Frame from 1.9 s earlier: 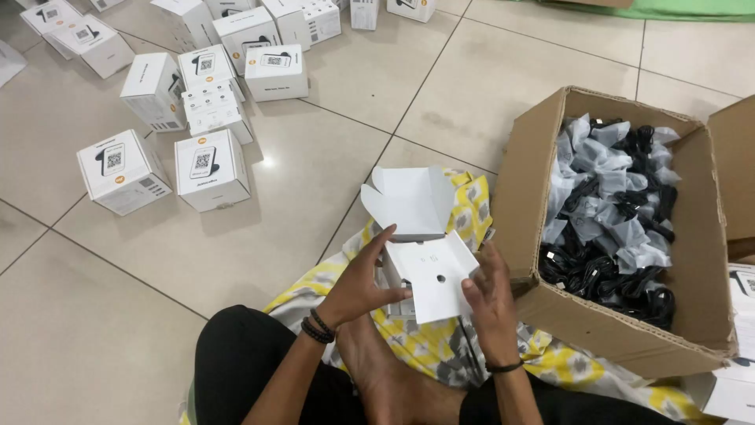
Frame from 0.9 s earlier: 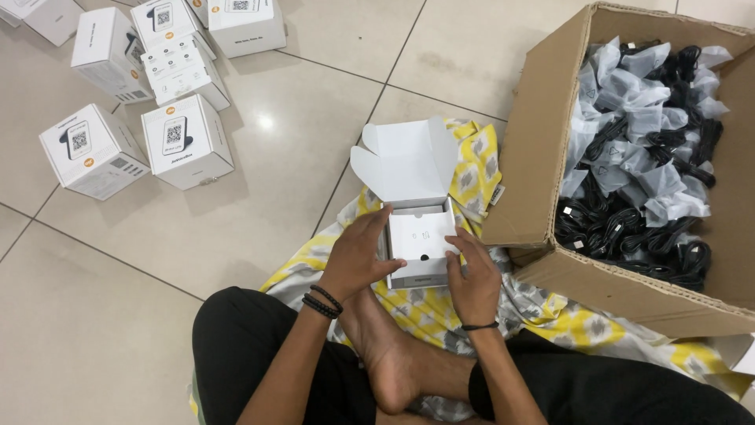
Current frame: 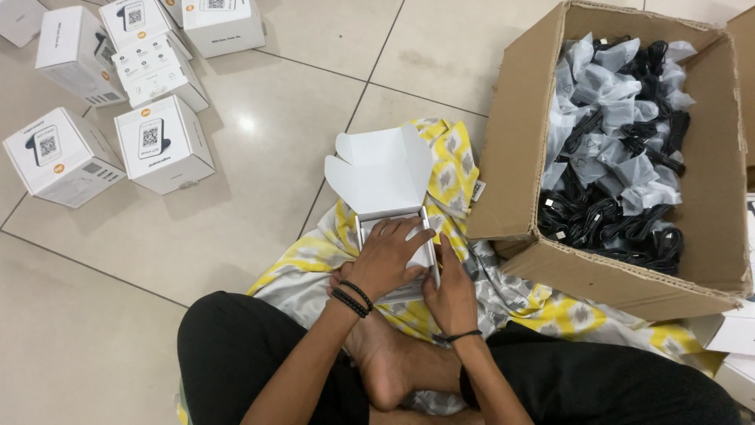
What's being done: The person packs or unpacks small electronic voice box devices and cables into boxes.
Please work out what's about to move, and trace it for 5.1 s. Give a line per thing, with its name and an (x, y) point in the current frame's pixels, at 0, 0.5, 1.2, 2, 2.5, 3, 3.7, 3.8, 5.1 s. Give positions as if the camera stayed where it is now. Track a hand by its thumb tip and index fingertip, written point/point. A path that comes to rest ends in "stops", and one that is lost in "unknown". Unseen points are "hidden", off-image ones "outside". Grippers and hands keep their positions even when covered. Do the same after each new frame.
white voice box carton: (392, 230) (389, 231) (398, 230) (412, 264) (418, 248) (421, 264) (447, 245) (490, 244) hidden
left hand: (419, 272)/(431, 231) (418, 255)/(412, 219) (342, 195)/(353, 189) (385, 252)/(368, 222) (394, 236)/(380, 211) (367, 235)/(397, 210) (418, 262)/(387, 208) (451, 279)/(418, 202) (319, 305)/(308, 270)
right hand: (429, 278)/(446, 235) (431, 280)/(437, 245) (438, 177)/(416, 184) (441, 250)/(447, 220) (447, 239)/(452, 219) (497, 242)/(449, 217) (477, 276)/(502, 206) (511, 294)/(555, 206) (374, 262)/(384, 218)

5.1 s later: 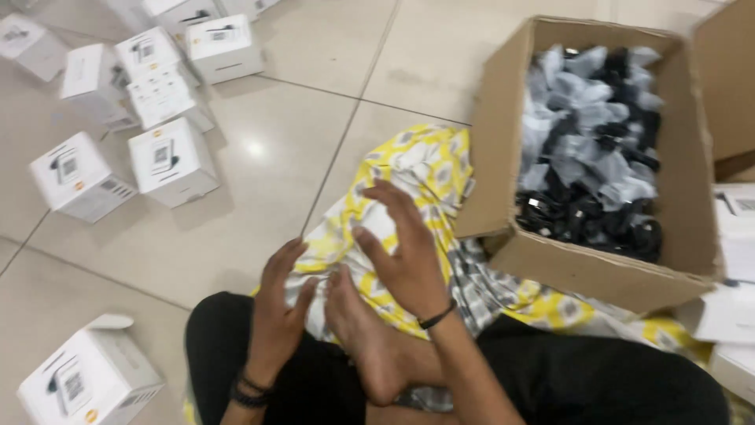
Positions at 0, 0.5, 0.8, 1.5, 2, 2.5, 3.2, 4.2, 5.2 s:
white voice box carton: (90, 378) (53, 370) (29, 353) (382, 247) (425, 238) (390, 217) (387, 209) (389, 223) (390, 202)
white cardboard insert with hole: hidden hidden hidden hidden hidden hidden (398, 237) (306, 203) (308, 216)
left hand: (311, 278)/(302, 247) (77, 424)/outside (22, 413)/(33, 395) (313, 196)/(328, 195) (433, 311)/(457, 288) (392, 270)/(391, 239) (395, 210)/(405, 189) (302, 204)/(281, 185) (537, 196)/(541, 180)
right hand: (357, 232)/(366, 193) (96, 395)/(119, 366) (122, 390)/(105, 338) (440, 251)/(424, 246) (456, 261)/(433, 252) (415, 269)/(424, 249) (401, 281)/(397, 250) (398, 291)/(405, 265) (587, 218)/(583, 211)

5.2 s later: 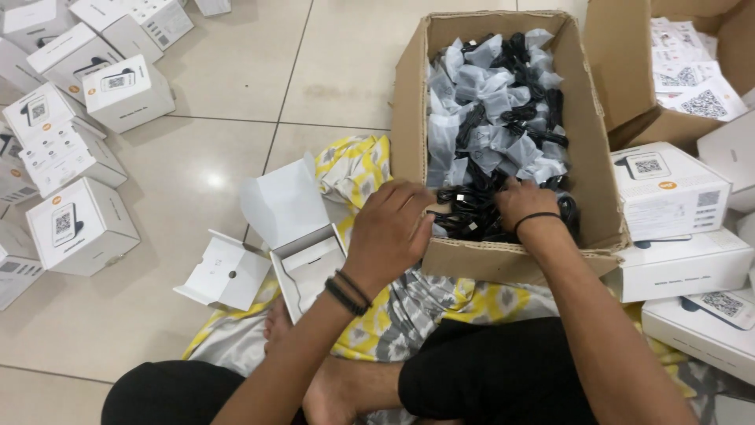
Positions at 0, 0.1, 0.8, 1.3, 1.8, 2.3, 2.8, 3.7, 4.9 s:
white voice box carton: (301, 248) (301, 248) (301, 248) (301, 248) (301, 248) (301, 248) (301, 265) (309, 252) (275, 267)
white cardboard insert with hole: (224, 273) (224, 273) (224, 273) (224, 273) (224, 273) (224, 273) (224, 273) (224, 273) (288, 289)
coiled black USB cable: hidden hidden (510, 141) (418, 177) (288, 294) (284, 298) (284, 298) hidden hidden
small plastic-wrapped adapter: hidden hidden hidden (276, 300) (295, 323) (305, 333) (331, 284) (325, 267) hidden
left hand: (428, 220)/(427, 203) (451, 197)/(453, 190) (454, 149)/(450, 148) (283, 300)/(283, 290) (297, 327)/(300, 316) (298, 319)/(300, 298) (300, 302)/(287, 276) (309, 300)/(295, 268) (255, 321)/(259, 289)
right hand: (506, 213)/(503, 206) (505, 211)/(498, 203) (515, 158)/(526, 151) (443, 186)/(451, 173) (313, 291)/(309, 278) (308, 364)/(305, 331) (328, 289)/(338, 290) (331, 261)/(333, 265) (324, 282)/(329, 254)

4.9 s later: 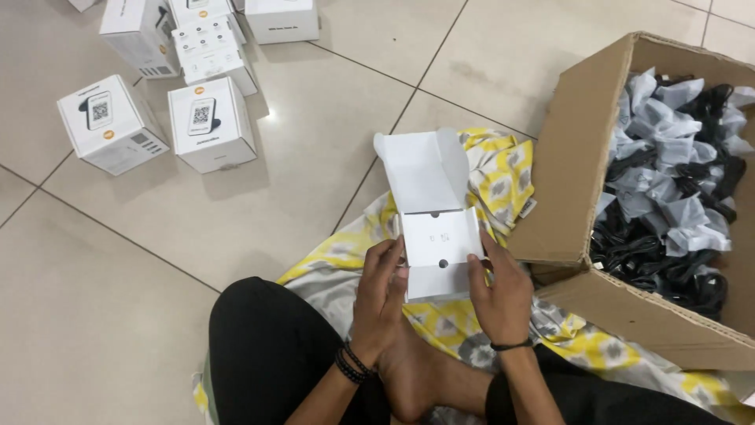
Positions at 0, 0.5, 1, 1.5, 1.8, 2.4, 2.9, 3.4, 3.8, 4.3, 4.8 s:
white voice box carton: (434, 224) (444, 228) (441, 223) (435, 224) (434, 224) (441, 226) (454, 266) (463, 251) (467, 250) (468, 264) (463, 264)
left hand: (405, 268)/(402, 239) (420, 273)/(411, 249) (473, 268)/(479, 224) (466, 272)/(468, 230) (453, 261)/(453, 240) (381, 186)/(397, 176) (421, 247)/(419, 232) (447, 242)/(424, 208) (421, 246)/(423, 213) (406, 238)/(422, 214) (406, 235)/(420, 220)
right hand: (472, 257)/(483, 232) (473, 270)/(489, 244) (470, 278)/(489, 245) (463, 286)/(474, 256) (466, 289)/(478, 257) (509, 172)/(475, 173) (500, 238)/(477, 225) (485, 247)/(497, 228) (520, 246)/(493, 227) (549, 260)/(512, 233) (540, 257)/(506, 234)

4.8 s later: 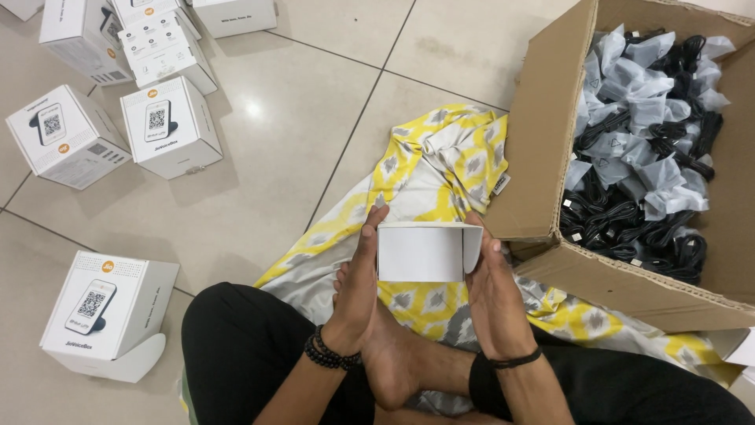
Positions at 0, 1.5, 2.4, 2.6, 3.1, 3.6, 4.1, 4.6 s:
white voice box carton: (425, 251) outside outside stops
white voice box carton: (108, 315) (108, 315) (108, 315) (108, 315) (104, 317) (113, 299) (332, 192) (422, 223)
left hand: (364, 227)/(382, 210) outside (576, 316)/(600, 278) (375, 313)/(374, 276) (121, 385)/(90, 383) (90, 313)/(81, 302) (300, 249)/(272, 202) (394, 265)/(353, 248)
right hand: (497, 238)/(468, 218) outside outside (462, 294)/(486, 244) (142, 322)/(178, 282) (140, 326)/(174, 283) (363, 237)/(387, 185) (460, 287)/(454, 279)

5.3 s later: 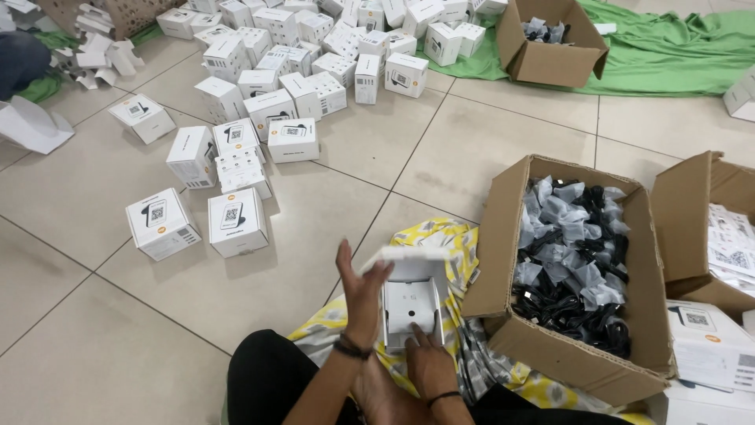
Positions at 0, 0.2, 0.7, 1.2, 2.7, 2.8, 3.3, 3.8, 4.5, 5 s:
white cardboard insert with hole: (409, 307) (409, 307) (421, 312) (429, 270) (341, 276) stops
coiled black USB cable: hidden hidden hidden hidden hidden hidden (603, 294) (411, 305) (419, 316) hidden
small plastic-wrapped adapter: hidden hidden hidden hidden hidden hidden (506, 281) (387, 316) (419, 336) (418, 307)
left hand: (380, 263)/(347, 241) (421, 244)/(391, 197) (413, 317)/(406, 294) (421, 291)/(412, 254) (514, 284)/(519, 258) (510, 282)/(513, 260) (507, 295)/(499, 265) (396, 330)/(375, 294) (410, 321)/(410, 323) (403, 323)/(402, 292)
right hand: (411, 354)/(410, 345) (415, 355)/(414, 349) (418, 359)/(416, 349) (424, 358)/(422, 352) (589, 300)/(592, 302) (591, 294)/(594, 296) (603, 292)/(602, 293) (417, 308)/(412, 297) (415, 349)/(418, 330) (419, 305)/(418, 313)

